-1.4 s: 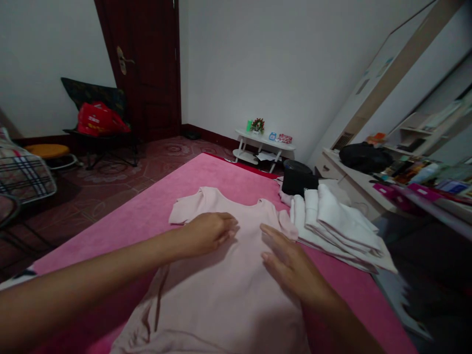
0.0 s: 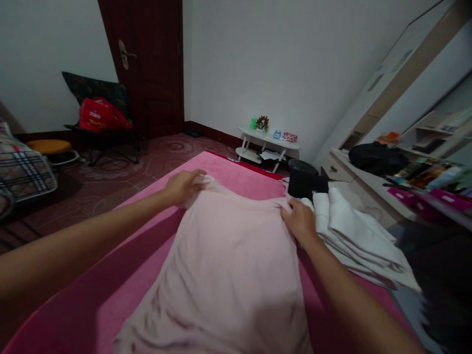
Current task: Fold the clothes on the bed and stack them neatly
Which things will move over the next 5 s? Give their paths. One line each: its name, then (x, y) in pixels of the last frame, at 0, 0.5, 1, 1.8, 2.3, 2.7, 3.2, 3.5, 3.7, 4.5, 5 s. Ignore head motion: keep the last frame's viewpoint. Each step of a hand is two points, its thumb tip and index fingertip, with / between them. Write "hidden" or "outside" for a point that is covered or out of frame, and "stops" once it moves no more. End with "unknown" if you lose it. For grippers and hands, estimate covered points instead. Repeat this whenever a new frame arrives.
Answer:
light pink T-shirt: (232, 267) (237, 255) (238, 255) (236, 258) (238, 234) (239, 222) (242, 224) stops
left hand: (204, 186)/(205, 175) (234, 213)/(239, 203) (199, 270)/(214, 236) (182, 269)/(198, 264) unknown
right hand: (283, 208)/(285, 207) (253, 216)/(255, 205) (270, 252)/(269, 231) (282, 305)/(269, 292) unknown

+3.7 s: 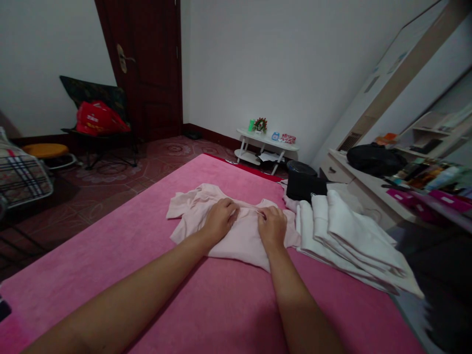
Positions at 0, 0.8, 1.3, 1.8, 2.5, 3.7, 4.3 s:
light pink T-shirt: (242, 230) (240, 230) (239, 230) (240, 231) (238, 230) (233, 224) (234, 225)
left hand: (236, 214)/(240, 211) (231, 213)/(234, 205) (228, 220)/(231, 212) (227, 207)/(228, 205) (236, 219)/(238, 210) (200, 189)/(196, 193) (195, 184)/(192, 183)
right hand: (262, 216)/(258, 213) (259, 231)/(254, 225) (264, 224)/(266, 226) (267, 212)/(272, 215) (246, 223)/(247, 212) (244, 223)/(243, 214) (260, 218)/(263, 211)

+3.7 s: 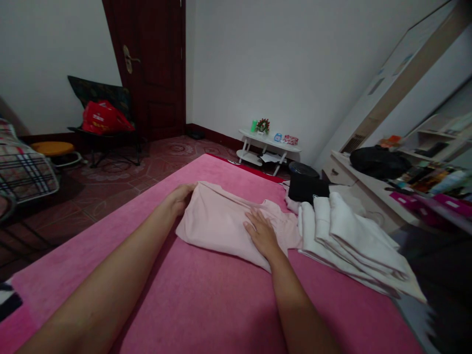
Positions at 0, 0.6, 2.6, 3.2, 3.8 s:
light pink T-shirt: (235, 224) (236, 225) (260, 219) (266, 234) (264, 235)
left hand: (202, 188)/(199, 193) (198, 183)/(195, 182) (277, 252)/(286, 251) (257, 233)/(259, 226) (258, 260)/(255, 224)
right hand: (246, 223)/(245, 214) (262, 219)/(264, 212) (274, 211)/(276, 206) (291, 223)/(287, 213) (258, 213)/(262, 203)

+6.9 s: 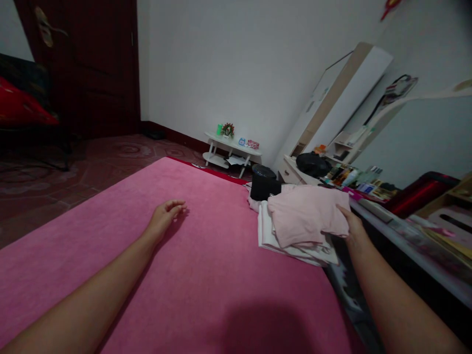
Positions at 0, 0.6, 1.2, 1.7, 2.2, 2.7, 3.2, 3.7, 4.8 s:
left hand: (185, 207)/(184, 203) (192, 214)/(191, 210) (191, 218)/(196, 217) (195, 219)/(199, 218) (216, 234)/(220, 239) (216, 233)/(220, 238) (216, 228)/(220, 238) (222, 255)/(225, 248) (223, 245)/(223, 249)

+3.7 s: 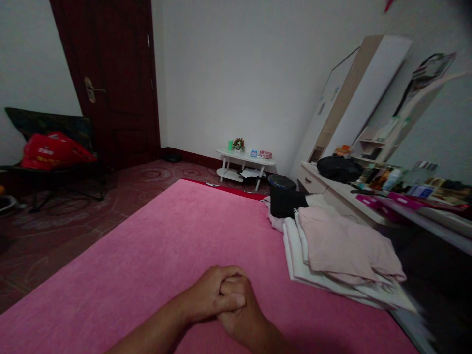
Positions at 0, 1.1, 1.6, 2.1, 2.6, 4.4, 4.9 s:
light pink T-shirt: (347, 246) (347, 246) (347, 246) (347, 246) (347, 246) (355, 237) (198, 308)
left hand: (246, 303)/(249, 287) (246, 286)/(247, 289) (245, 286)/(247, 287) (245, 280)/(247, 288) (235, 264)/(235, 271) (214, 236)/(216, 228) (221, 263)/(223, 239)
right hand: (216, 300)/(215, 310) (217, 292)/(216, 304) (217, 292)/(216, 305) (218, 292)/(212, 295) (338, 227)/(340, 220) (326, 231)/(326, 236) (249, 279)/(242, 258)

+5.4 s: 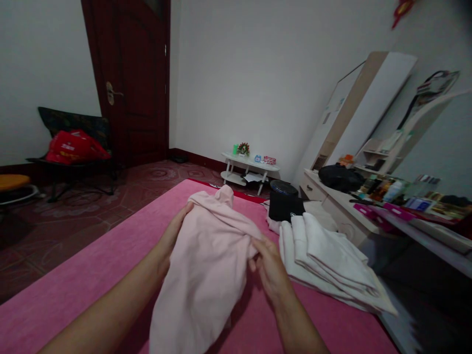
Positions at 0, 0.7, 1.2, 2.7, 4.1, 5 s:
light pink T-shirt: (208, 267) (252, 274) (215, 255) (187, 206) stops
soft white garment: (332, 248) (332, 248) (332, 248) (332, 248) (310, 227) (223, 287)
left hand: (198, 205)/(211, 213) (209, 252)/(213, 249) (195, 209)/(194, 197) (197, 223)/(193, 209) (188, 219)/(190, 212) (205, 255)/(208, 247)
right hand: (251, 235)/(248, 241) (328, 224)/(323, 219) (273, 236)/(276, 228) (264, 246)/(261, 245) (288, 234)/(283, 232) (252, 247)/(258, 257)

